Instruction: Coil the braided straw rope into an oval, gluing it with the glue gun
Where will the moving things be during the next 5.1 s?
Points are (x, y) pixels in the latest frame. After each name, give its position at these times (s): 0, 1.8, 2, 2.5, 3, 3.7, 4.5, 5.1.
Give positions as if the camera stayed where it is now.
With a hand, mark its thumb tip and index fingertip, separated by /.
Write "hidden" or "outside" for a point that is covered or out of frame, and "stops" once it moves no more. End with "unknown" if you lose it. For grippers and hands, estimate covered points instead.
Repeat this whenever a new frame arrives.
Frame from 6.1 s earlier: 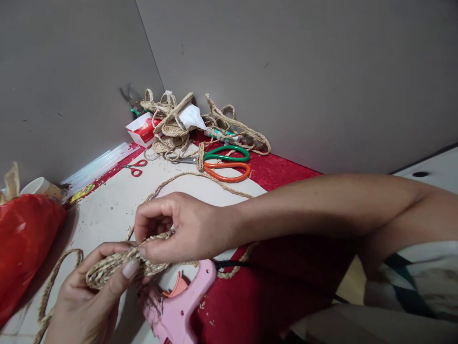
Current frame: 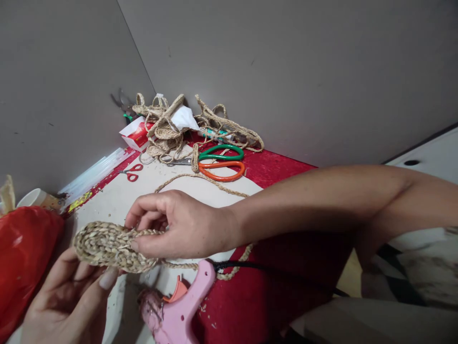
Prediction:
braided straw rope with oval coil: (116, 247) (113, 254) (109, 262) (86, 261) (77, 258) (59, 254) (86, 257) (87, 259)
pink glue gun: (175, 313) (175, 313) (175, 313) (175, 313) (173, 319) (149, 286) (138, 234) (139, 236)
right hand: (137, 251)/(129, 235) (136, 251)/(129, 244) (140, 266)/(129, 240) (128, 200)/(139, 202) (218, 329)/(192, 307) (182, 271)/(157, 280) (128, 266)/(144, 253) (128, 272)/(157, 250)

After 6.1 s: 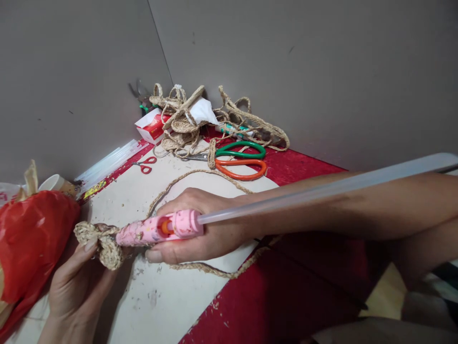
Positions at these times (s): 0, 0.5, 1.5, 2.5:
pink glue gun: (159, 228) (159, 231) (160, 235) (161, 239)
right hand: (149, 266)/(179, 242) (148, 269)/(183, 246) (150, 275)/(185, 248) (154, 275)/(187, 249)

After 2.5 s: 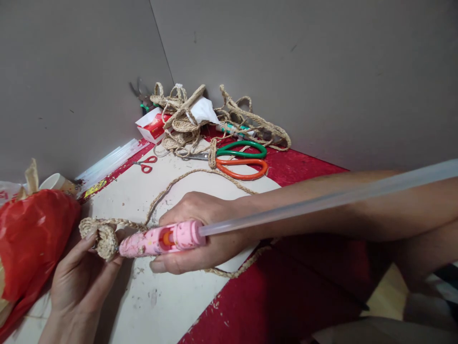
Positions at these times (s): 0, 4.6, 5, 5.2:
braided straw rope with oval coil: (99, 237) (74, 268) (78, 264) (82, 260)
pink glue gun: (162, 239) (188, 321) stops
right hand: (155, 274)/(187, 248) (129, 270)/(137, 317) (128, 282)/(139, 331) (131, 271)/(145, 325)

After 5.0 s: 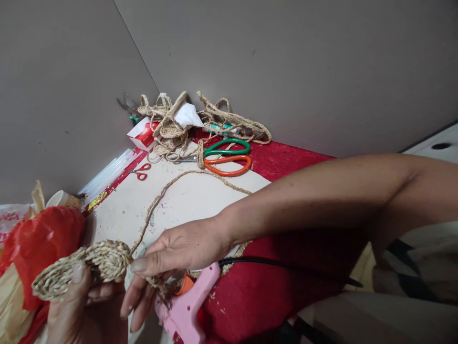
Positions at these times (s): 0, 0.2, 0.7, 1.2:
braided straw rope with oval coil: (83, 269) (86, 265) (83, 256) (126, 270)
left hand: (85, 265)/(95, 263) (89, 256)/(97, 258) (73, 255)/(74, 242) (134, 275)/(130, 239)
right hand: (125, 279)/(136, 318) (128, 270)/(141, 313) (116, 242)/(135, 253) (116, 244)/(144, 248)

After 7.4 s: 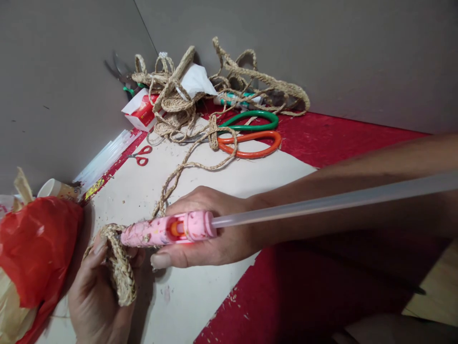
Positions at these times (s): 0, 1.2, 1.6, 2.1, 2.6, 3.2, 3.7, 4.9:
braided straw rope with oval coil: (118, 264) (113, 266) (105, 266) (57, 284) (91, 301) (101, 298) (109, 289) (117, 287)
pink glue gun: (168, 230) (168, 238) (170, 251) (196, 295) (219, 312) stops
left hand: (101, 239)/(100, 231) (95, 242)/(95, 228) (84, 238)/(91, 235) (37, 278)/(41, 265) (86, 288)/(77, 279) (95, 278)/(78, 274) (101, 266)/(89, 265) (96, 264)/(116, 245)
right hand: (160, 275)/(191, 244) (163, 292)/(197, 252) (167, 298)/(193, 262) (225, 300)/(198, 268) (124, 281)/(152, 276) (110, 307)/(159, 305) (102, 312)/(162, 294) (132, 297)/(160, 275)

